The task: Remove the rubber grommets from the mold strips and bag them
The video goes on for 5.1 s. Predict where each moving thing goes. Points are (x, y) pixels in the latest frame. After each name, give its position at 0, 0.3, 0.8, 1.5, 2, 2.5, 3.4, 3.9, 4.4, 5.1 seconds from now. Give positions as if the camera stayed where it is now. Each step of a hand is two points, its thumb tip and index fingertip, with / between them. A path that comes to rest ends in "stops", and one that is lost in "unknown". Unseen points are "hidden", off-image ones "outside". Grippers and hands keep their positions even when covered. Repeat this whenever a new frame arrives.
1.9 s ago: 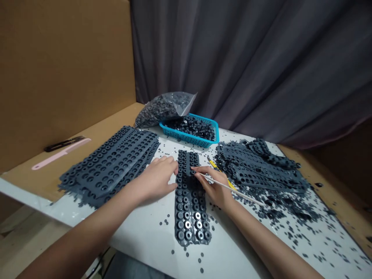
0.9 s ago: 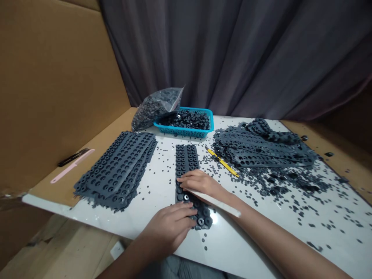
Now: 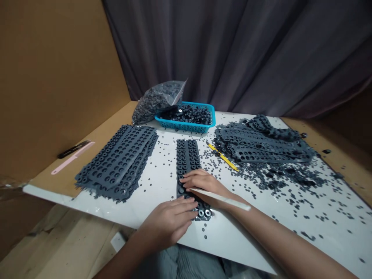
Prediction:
white stick tool: (220, 198) (222, 190) (222, 200) (219, 195) (226, 212) (229, 209) (229, 223) (228, 217) (233, 220) (227, 216)
left hand: (188, 220)/(198, 216) (189, 221)/(199, 216) (186, 225)/(197, 227) (183, 242)/(196, 239) (184, 247)/(196, 240) (178, 246)/(191, 246) (181, 244)/(191, 234) (179, 243)/(190, 237) (179, 240)/(190, 236) (177, 238)/(189, 235)
right hand: (189, 189)/(185, 189) (192, 177)/(188, 177) (189, 195)/(184, 194) (189, 202)/(187, 203) (189, 202)/(184, 202) (192, 205)/(187, 204) (193, 198)/(186, 198) (191, 223)/(188, 221) (197, 188)/(193, 188) (192, 222)/(188, 221)

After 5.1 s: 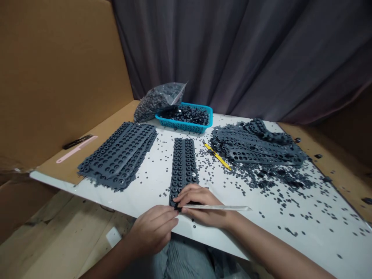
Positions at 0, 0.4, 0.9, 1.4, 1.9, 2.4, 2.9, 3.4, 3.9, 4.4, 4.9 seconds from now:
white stick tool: (215, 208) (215, 214) (216, 244) (220, 222) (221, 202) (238, 179) (245, 181) stops
dark rubber grommet mold strip: (184, 170) (184, 170) (184, 170) (184, 170) (184, 170) (185, 171) (188, 161) (226, 142) (278, 139) (261, 150) (243, 145)
left hand: (167, 224)/(179, 222) (168, 224)/(180, 222) (168, 223)/(181, 221) (167, 224)/(178, 225) (164, 214)/(171, 218) (177, 199)/(180, 201) (197, 187)/(197, 192) (206, 141)/(203, 139) (260, 133)/(252, 131) (251, 135)/(241, 132) (219, 132)/(217, 129)
right hand: (182, 210)/(179, 209) (180, 215)/(176, 211) (180, 210)/(176, 210) (185, 196)/(179, 196) (187, 196)/(184, 195) (224, 159)/(221, 159) (196, 199)/(191, 188) (263, 148)/(259, 147) (319, 140)/(318, 150) (302, 149)/(313, 159) (296, 139)/(299, 150)

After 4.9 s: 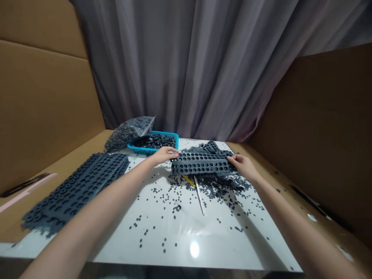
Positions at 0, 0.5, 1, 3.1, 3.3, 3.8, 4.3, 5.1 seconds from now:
white stick tool: (199, 195) (199, 195) (199, 195) (199, 195) (199, 195) (199, 195) (199, 195) (203, 205)
dark rubber grommet mold strip: (201, 164) (166, 152) (150, 191) hidden hidden hidden hidden hidden
dark rubber grommet mold strip: (213, 147) (213, 147) (213, 147) (214, 135) (191, 134) (156, 176) (158, 194) (159, 192)
left hand: (180, 156)/(179, 153) (153, 155)/(151, 155) (150, 159)/(148, 161) (119, 180)/(122, 179) (157, 155)/(170, 165) (145, 149)/(165, 152) (158, 158)/(166, 154) (160, 257)/(171, 244)
right hand: (226, 156)/(231, 163) (175, 162)/(178, 166) (180, 206)/(178, 206) (211, 125)/(214, 128) (189, 132)/(194, 131) (160, 215)/(152, 200) (144, 265)/(141, 227) (193, 201)/(187, 199)

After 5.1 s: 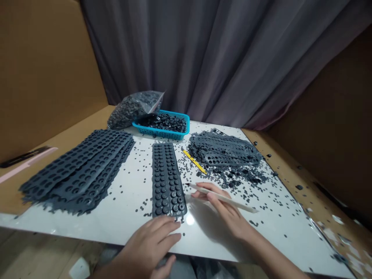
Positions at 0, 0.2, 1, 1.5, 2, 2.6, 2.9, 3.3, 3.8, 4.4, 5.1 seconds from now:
white stick tool: (222, 198) (215, 208) (217, 229) (217, 250) (220, 214) (217, 235) (212, 235) (215, 204) (216, 229) (210, 211) (205, 197)
left hand: (169, 246)/(182, 234) (172, 249)/(184, 230) (170, 235)/(183, 226) (171, 234)/(183, 225) (167, 236)/(182, 228) (169, 238)/(182, 228) (166, 238)/(183, 228) (163, 240)/(182, 229) (162, 241)/(183, 229) (163, 241)/(183, 229) (170, 236)/(181, 229)
right hand: (209, 192)/(201, 189) (190, 207)/(189, 205) (186, 222)/(183, 217) (185, 215)/(181, 217) (194, 195)/(188, 191) (183, 211)/(178, 209) (187, 200)/(181, 199) (188, 200)/(185, 199) (186, 204)/(182, 202) (193, 186)/(187, 183) (182, 197)/(179, 197)

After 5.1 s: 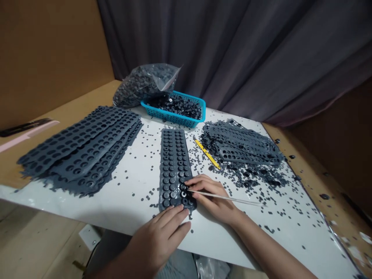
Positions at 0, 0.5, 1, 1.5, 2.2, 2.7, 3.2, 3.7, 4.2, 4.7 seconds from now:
white stick tool: (223, 198) (228, 230) (228, 194) (230, 201) (218, 221) (226, 189) (222, 195) (218, 201) (216, 186) (218, 174)
left hand: (178, 233)/(190, 226) (180, 235)/(189, 228) (159, 236)/(187, 229) (158, 238)/(187, 230) (159, 238)/(187, 230) (156, 242)/(187, 231) (157, 241)/(186, 232) (155, 245)/(186, 233) (157, 243)/(186, 231) (159, 240)/(186, 231)
right hand: (194, 194)/(191, 193) (191, 195)/(186, 193) (201, 188)/(196, 187) (202, 177)/(197, 174) (190, 185)/(186, 183) (198, 182)/(194, 179) unknown

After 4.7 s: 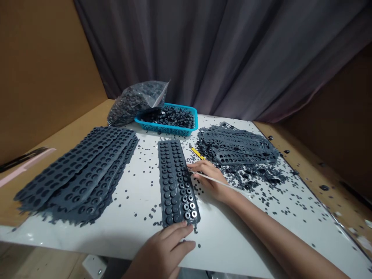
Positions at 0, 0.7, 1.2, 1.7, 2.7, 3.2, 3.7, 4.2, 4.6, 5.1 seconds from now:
white stick tool: (216, 181) (219, 198) (218, 188) (212, 176) (209, 175) (208, 171) (208, 166) (201, 176) (210, 162) (209, 163)
left hand: (167, 260)/(193, 246) (167, 261)/(194, 247) (167, 260)/(193, 246) (170, 257)/(194, 246) (178, 252)/(193, 245) (177, 250)/(193, 245) (182, 252)/(192, 245) (183, 253)/(192, 245) stops
right hand: (194, 176)/(190, 174) (194, 178)/(191, 177) (192, 180)/(188, 177) (191, 173)/(189, 172) (184, 174)/(181, 174) (185, 168)/(182, 167) (185, 167)/(182, 167) (181, 163)/(179, 162) (187, 162)/(185, 163) (187, 162)/(185, 163)

